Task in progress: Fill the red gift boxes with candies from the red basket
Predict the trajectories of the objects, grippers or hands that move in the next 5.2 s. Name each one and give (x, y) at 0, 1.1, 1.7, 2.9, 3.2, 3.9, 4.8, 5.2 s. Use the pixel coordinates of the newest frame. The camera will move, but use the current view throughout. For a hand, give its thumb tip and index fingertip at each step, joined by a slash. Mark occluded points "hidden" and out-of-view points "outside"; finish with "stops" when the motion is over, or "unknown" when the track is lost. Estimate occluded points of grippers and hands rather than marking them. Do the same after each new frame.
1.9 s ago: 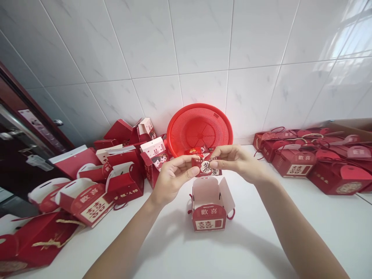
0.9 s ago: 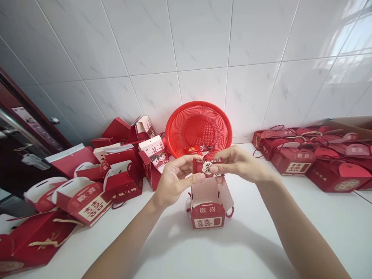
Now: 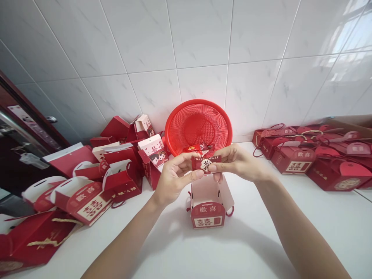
left hand: (205, 171)/(201, 158) (204, 168)/(201, 155) (196, 161)/(199, 156) (199, 165)/(200, 156) (199, 166)/(201, 159) (207, 177)/(210, 169) (203, 171)/(201, 160) (202, 173)/(201, 169)
right hand: (208, 171)/(206, 173) (210, 160)/(210, 163) (212, 155)/(208, 160) (214, 161)/(216, 161) (214, 162)/(215, 162) (214, 174)/(211, 171) (211, 169)/(208, 167) (213, 164)/(213, 165)

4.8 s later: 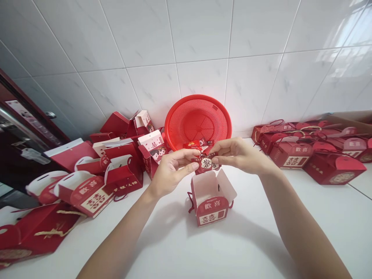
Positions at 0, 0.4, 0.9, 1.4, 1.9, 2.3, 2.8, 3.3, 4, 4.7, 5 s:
red candy packet with cream emblem: (206, 163) (210, 160) (211, 177) (208, 201) stops
red gift box with double-happiness label: (211, 201) (211, 201) (210, 202) (209, 204) (211, 208) (211, 211) stops
red plastic basket: (198, 127) (198, 127) (198, 127) (198, 127) (197, 130) (199, 140) (199, 147) stops
small red wrapped candy: (202, 168) (202, 168) (202, 168) (202, 168) (202, 168) (202, 168) (202, 168) hidden hidden (198, 178) (197, 169)
left hand: (202, 164)/(201, 154) (202, 166)/(201, 163) (189, 187)/(210, 179) (191, 187)/(209, 180) (196, 190)/(210, 185) (198, 192)/(213, 188) (200, 192)/(214, 188) (208, 185)/(211, 192) (205, 193)/(211, 188) (206, 185)/(211, 178) (199, 174)/(206, 167)
right hand: (211, 162)/(208, 161) (212, 157)/(213, 158) (214, 170)/(213, 175) (221, 142)/(220, 145) (218, 144)/(221, 142) (223, 148)/(224, 150) (225, 151)/(225, 152) (225, 150)/(224, 156) (222, 150)/(224, 154) stops

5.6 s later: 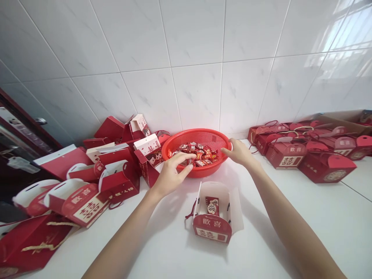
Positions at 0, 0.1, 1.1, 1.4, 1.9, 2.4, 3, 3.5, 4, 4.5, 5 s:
red gift box with double-happiness label: (213, 215) (213, 215) (211, 218) (213, 222) (215, 219) (213, 213) (214, 213) (214, 210) (225, 190) (224, 194) (245, 197)
left hand: (192, 164)/(196, 156) (190, 161)/(193, 152) (209, 203)/(211, 209) (220, 240)/(218, 202) (221, 206)/(222, 191) (210, 210)/(216, 182) (210, 212)/(210, 204) (205, 195)/(209, 175) (212, 198)/(214, 175) (219, 191)/(225, 166) (227, 205)/(228, 175)
right hand: (222, 149)/(226, 146) (219, 149)/(221, 147) (233, 205)/(221, 202) (229, 216)/(212, 195) (218, 201)/(204, 190) (220, 194)/(211, 183) (224, 206)/(228, 204) (230, 169)/(236, 175) (231, 163)/(229, 161) (227, 181)/(225, 167) (255, 174)/(245, 166)

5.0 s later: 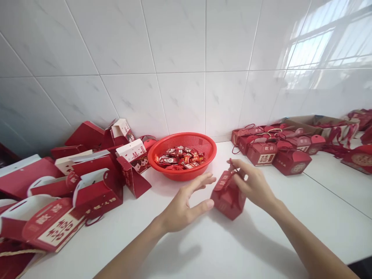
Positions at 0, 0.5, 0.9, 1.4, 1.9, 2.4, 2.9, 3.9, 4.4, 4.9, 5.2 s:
red gift box with double-happiness label: (229, 195) (279, 167) (274, 165) (277, 167) stops
red gift box with round gold emblem: (98, 195) (98, 195) (98, 195) (98, 195) (97, 201) (173, 209) (183, 208) (185, 209) stops
left hand: (213, 203)/(214, 175) (189, 200)/(191, 199) (180, 208)/(182, 208) (94, 184)/(103, 180) (78, 184)/(83, 185) (168, 186)/(177, 188) (161, 200)/(180, 186) (160, 219)/(176, 191) (171, 165)/(175, 159) (184, 148)/(185, 152) (184, 156)/(187, 147)
right hand: (236, 173)/(228, 166) (279, 148)/(281, 146) (270, 147)/(275, 147) (256, 154)/(256, 152) (193, 195)/(188, 197) (168, 198)/(169, 182) (195, 185)/(191, 187) (202, 188)/(189, 185) (185, 156)/(182, 156) (185, 151)/(186, 153) (181, 148)/(188, 153)

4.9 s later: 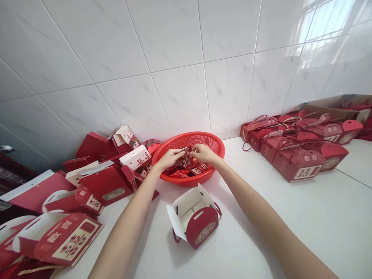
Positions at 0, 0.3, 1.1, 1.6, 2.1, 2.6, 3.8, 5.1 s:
handful of red and white wrapped candies: hidden hidden (194, 152) (197, 151) (202, 147) (204, 145) (207, 145) (208, 144)
left hand: (188, 151)/(190, 154) (189, 160)/(192, 149) (184, 163)/(187, 156) (177, 157)/(181, 151) (184, 169)/(191, 156) (198, 162)/(199, 163) (201, 164)/(202, 164) (193, 169)/(202, 167)
right hand: (190, 154)/(192, 156) (186, 150)/(193, 155) (195, 148)/(198, 150) (196, 145)/(198, 148) (198, 143)/(199, 143) (201, 140)/(202, 140) (205, 135)/(204, 138) (204, 136)/(209, 141)

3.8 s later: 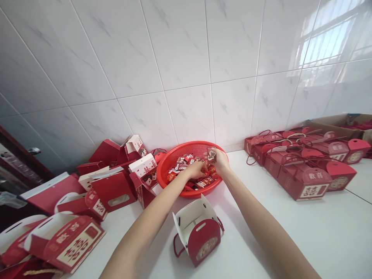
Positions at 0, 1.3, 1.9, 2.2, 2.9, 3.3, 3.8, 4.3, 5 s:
left hand: (205, 175)/(206, 175) (197, 180)/(206, 179) (204, 187)/(208, 186) (199, 172)/(205, 173) (197, 161)/(200, 158) (197, 173)/(202, 169) (197, 155)/(197, 148) (199, 156)/(200, 154) (198, 151)/(200, 152)
right hand: (209, 147)/(209, 150) (209, 148)/(214, 153) (209, 149)/(213, 153) (209, 148)/(213, 153) (208, 149)/(211, 152) (209, 150)/(210, 151) (205, 152)/(208, 152) (203, 151)/(206, 152) (202, 156)/(205, 150)

